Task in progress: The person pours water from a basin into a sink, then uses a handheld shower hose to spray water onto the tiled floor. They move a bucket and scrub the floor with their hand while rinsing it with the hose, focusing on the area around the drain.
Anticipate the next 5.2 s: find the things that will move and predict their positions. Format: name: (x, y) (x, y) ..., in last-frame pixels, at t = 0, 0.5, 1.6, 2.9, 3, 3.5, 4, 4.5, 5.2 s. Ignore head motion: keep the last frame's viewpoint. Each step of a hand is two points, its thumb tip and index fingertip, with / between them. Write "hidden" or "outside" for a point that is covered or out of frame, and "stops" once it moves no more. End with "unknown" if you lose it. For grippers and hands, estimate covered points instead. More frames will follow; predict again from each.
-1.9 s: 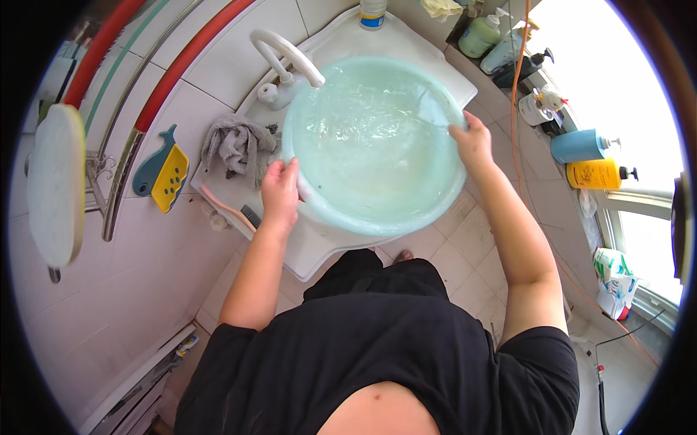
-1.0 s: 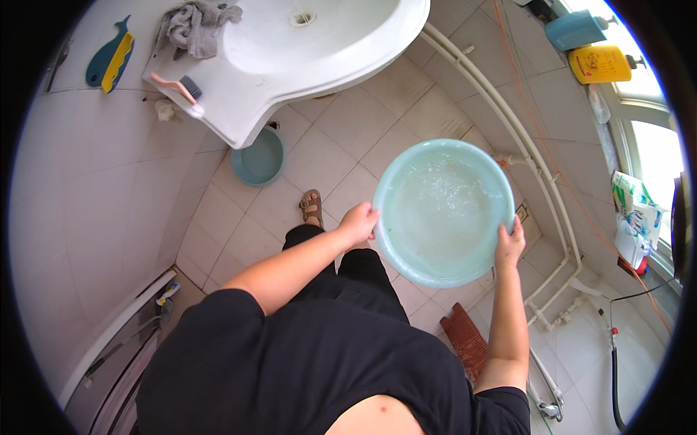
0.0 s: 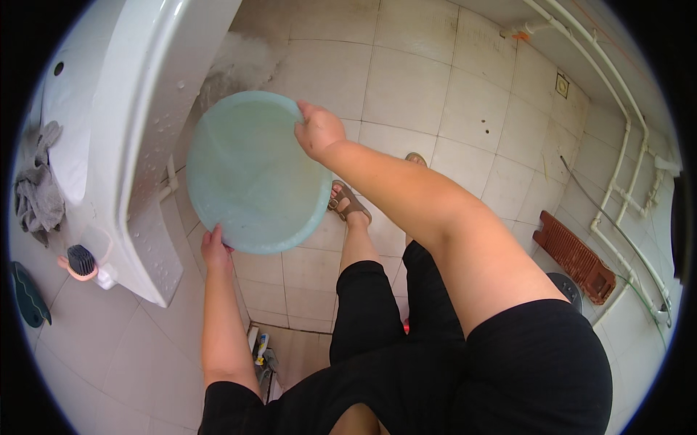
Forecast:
light green plastic basin: (259, 173) (317, 248) (315, 227) hidden (74, 54) (97, 42) (100, 32) stops
white plastic tap valve: (101, 269) (101, 269) (101, 269) (101, 269) (101, 269) (101, 269) (101, 269) (101, 269) (98, 254)
left hand: (218, 224)/(221, 230) (274, 293)/(276, 296) (250, 252)/(252, 243) (30, 192)/(29, 186) (39, 183)/(38, 176) (66, 164)/(82, 155) (106, 298)/(117, 295) (132, 271)/(121, 258) (109, 234)/(112, 245)
right hand: (302, 124)/(302, 106) (358, 205)/(357, 191) (368, 199)/(363, 205) (547, 235)/(539, 230) (544, 236)/(536, 230) (512, 233)/(505, 224) (498, 258)/(495, 249) (461, 296)/(460, 288) (408, 323)/(411, 310)

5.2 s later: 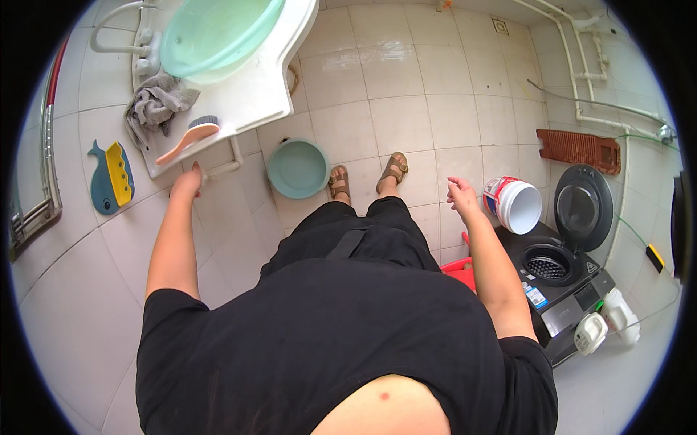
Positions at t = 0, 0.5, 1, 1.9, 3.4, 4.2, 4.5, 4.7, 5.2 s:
light green plastic basin: (221, 33) (221, 33) (221, 33) (221, 33) (221, 33) (221, 33) (229, 24) (231, 0) outside
left hand: (199, 164)/(196, 184) (208, 170)/(194, 174) (192, 169)/(204, 182) (193, 32)/(199, 26) (190, 15)/(175, 11) (201, 50)/(190, 53) (203, 76)/(196, 88) (176, 56)/(181, 54) (141, 40)/(143, 34)
right hand: (450, 183)/(449, 180) (456, 211)/(457, 208) (483, 213)/(482, 210) (507, 135)/(504, 133) (155, 31)/(153, 40) outside outside outside outside

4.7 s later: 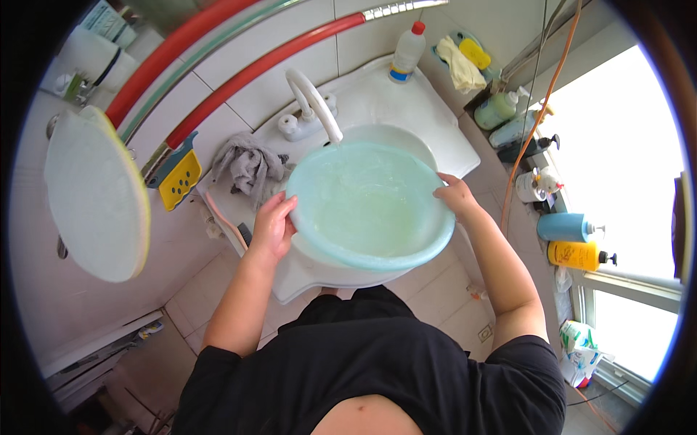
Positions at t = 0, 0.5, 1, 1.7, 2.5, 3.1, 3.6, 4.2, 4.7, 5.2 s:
light green plastic basin: (370, 206) (396, 163) (395, 174) (365, 195) (357, 190) stops
metal shower hose: (467, 430) (467, 430) (467, 430) (467, 430) (467, 430) (467, 430) (467, 430) (467, 430) (467, 430) (485, 428)
left hand: (293, 197)/(300, 192) (301, 149)/(309, 146) (303, 154)/(305, 154) (305, 216)/(296, 200) (290, 242)/(291, 228) (406, 304)/(413, 295) (417, 345)/(419, 335) (447, 345)/(444, 337) (437, 339)/(433, 333) (361, 402)/(357, 396)
right hand: (437, 189)/(434, 175) (467, 148)/(463, 140) (466, 153)/(461, 155) (429, 190)/(441, 173) (470, 268)/(477, 260) (412, 405)/(414, 403) outside outside outside (488, 431)/(487, 429)

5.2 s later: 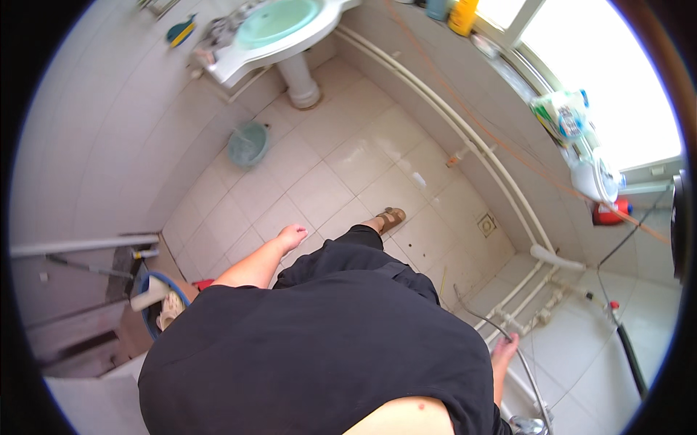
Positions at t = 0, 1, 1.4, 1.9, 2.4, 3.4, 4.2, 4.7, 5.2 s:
metal shower hose: (512, 343) (405, 187) (404, 219) (379, 188) (419, 244) (350, 274) (330, 308) (410, 272) (443, 328)
white plastic tap valve: (196, 72) (196, 72) (196, 72) (196, 72) (196, 72) (199, 62) (168, 75) hidden hidden
left hand: (307, 231)/(305, 230) (294, 126)/(307, 134) (333, 118)/(337, 123) (338, 132)/(344, 133) (212, 81)/(208, 87) (204, 75)/(209, 75) (250, 196)/(249, 212) (350, 143)/(345, 156) (384, 186)/(376, 197)
right hand: (516, 336)/(514, 334) (355, 142)/(354, 133) (361, 166)/(356, 159) (339, 99)/(343, 100) (353, 137)/(351, 145) (273, 166)/(280, 176) (232, 202)/(240, 206) (320, 281)/(326, 280) (463, 399)/(466, 395)

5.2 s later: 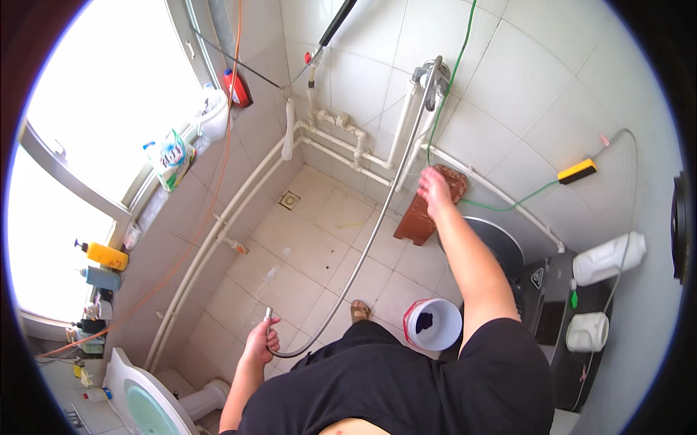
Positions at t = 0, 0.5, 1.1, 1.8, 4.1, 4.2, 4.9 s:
metal shower hose: (381, 217) (379, 204) (365, 242) (408, 325) (464, 348) (462, 348) (443, 350)
left hand: (267, 318)/(279, 322) (285, 306)/(294, 307) (306, 304)/(314, 309) (337, 379)/(340, 380) (306, 405)/(309, 405) stops
right hand: (429, 173)/(428, 170) (430, 106)/(426, 105) (354, 297)/(348, 288) (430, 398)/(426, 402) (479, 404)/(477, 407) (478, 403)/(476, 407) (468, 405)/(468, 411)

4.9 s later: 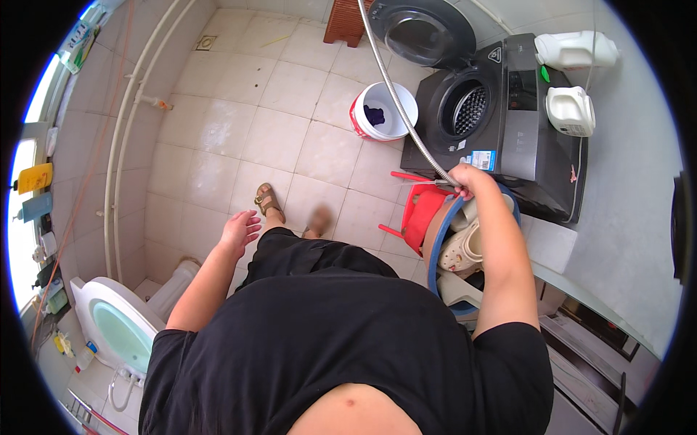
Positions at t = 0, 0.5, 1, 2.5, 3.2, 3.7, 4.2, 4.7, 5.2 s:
metal shower hose: (396, 102) (397, 102) (319, 85) (357, 76) (342, 76) (337, 54) (342, 48) (350, 50) (355, 52)
white bucket with red label: (383, 111) (383, 111) (383, 111) (244, 167) (243, 173) (244, 185) (254, 166) stops
left hand: (251, 211)/(256, 212) (323, 163)/(320, 166) (365, 125)/(347, 128) (226, 203)/(230, 210) (238, 212)/(237, 214) (239, 220)/(242, 223) (244, 205)/(236, 204) stops
right hand: (449, 175)/(452, 184) (428, 194)/(424, 200) (395, 185)/(391, 189) (412, 108)/(411, 108) (389, 112)/(386, 114) (387, 85)/(386, 82) (396, 85)/(399, 83) (406, 86)/(407, 83) (405, 88)/(406, 87)

